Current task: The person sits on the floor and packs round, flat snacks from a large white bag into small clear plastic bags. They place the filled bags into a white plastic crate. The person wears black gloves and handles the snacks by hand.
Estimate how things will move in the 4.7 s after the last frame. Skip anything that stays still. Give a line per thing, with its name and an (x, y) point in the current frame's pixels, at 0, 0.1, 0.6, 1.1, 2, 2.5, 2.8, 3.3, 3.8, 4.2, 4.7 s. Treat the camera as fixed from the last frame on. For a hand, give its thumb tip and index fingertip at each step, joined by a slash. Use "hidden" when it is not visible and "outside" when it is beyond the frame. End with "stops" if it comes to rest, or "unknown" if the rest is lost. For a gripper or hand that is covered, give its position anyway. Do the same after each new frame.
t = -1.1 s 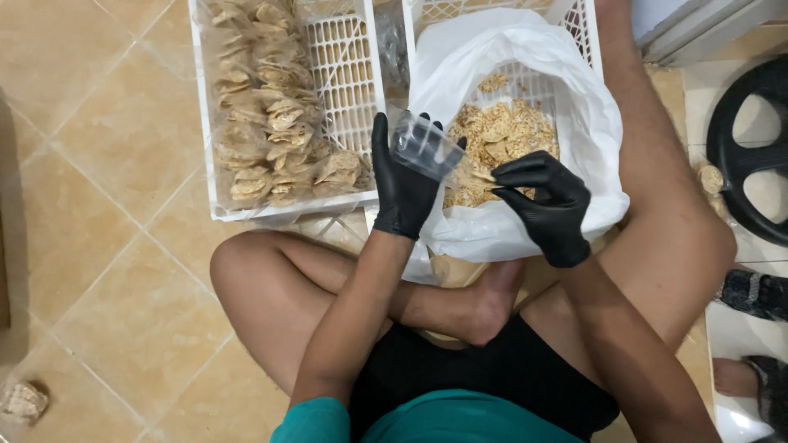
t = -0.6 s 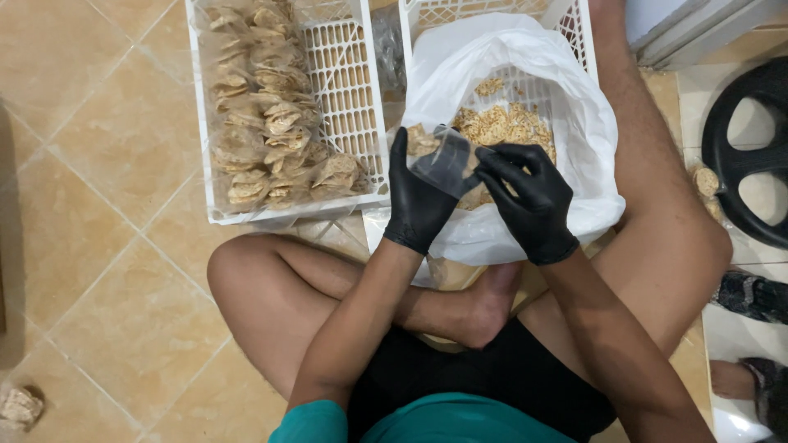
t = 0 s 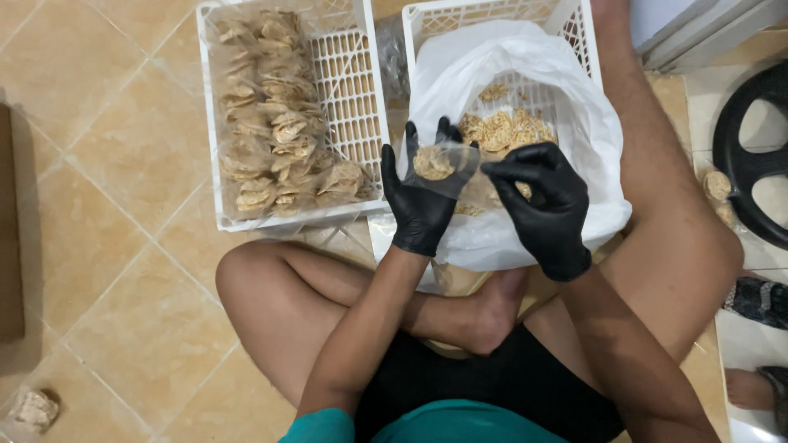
small clear plastic bag: (451, 169) (450, 169) (439, 163) (438, 164) (463, 176) (467, 191) (462, 198) (465, 197) (467, 191) (469, 191) (461, 189)
round flat tan snack: (432, 162) (429, 163) (419, 151) (404, 151) (436, 152) (444, 153) (446, 168) (448, 172) (448, 159) (452, 157) (439, 158)
left hand: (383, 142)/(411, 119) (383, 143)/(406, 125) (375, 137)/(386, 116) (375, 140)/(366, 121) (400, 131)/(426, 113) (409, 132)/(446, 124) (385, 124)/(431, 105) (409, 146)/(423, 117) (406, 131)/(431, 110) (408, 143)/(428, 113) (413, 130)/(431, 121)
right hand: (492, 170)/(497, 164) (496, 170)/(498, 166) (497, 190)/(484, 182) (484, 193)/(487, 179) (461, 232)/(453, 185) (443, 257)/(438, 204) (447, 264)/(436, 211) (443, 256)/(440, 200) (443, 243)/(441, 205) (439, 240)/(450, 199) (443, 242)/(431, 196)

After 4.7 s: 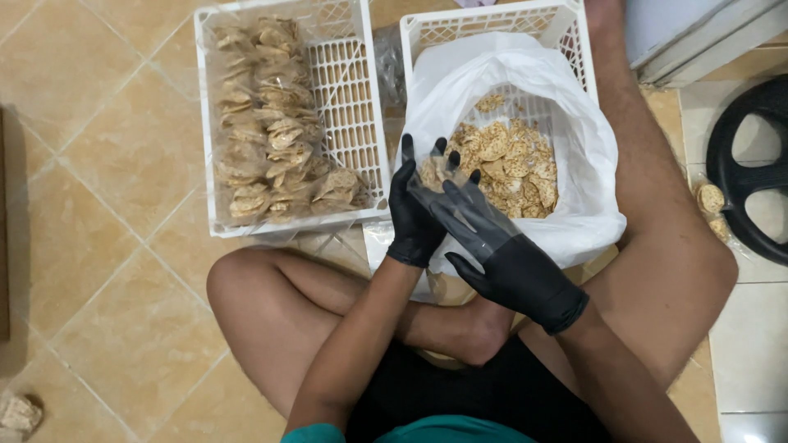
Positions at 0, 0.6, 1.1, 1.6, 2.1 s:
small clear plastic bag: (458, 204) (421, 184) (416, 170) (407, 170) (413, 166)
round flat tan snack: (437, 174) (396, 167) (384, 154) stops
round flat tan snack: hidden hidden hidden (492, 148) (468, 180)
left hand: (412, 146)/(430, 137) (383, 149)/(383, 134) (366, 143)/(358, 126) stops
right hand: (439, 256)/(428, 210) (467, 232)/(462, 203) (485, 146)/(492, 113) (496, 145)/(501, 131) (476, 177)/(473, 173)

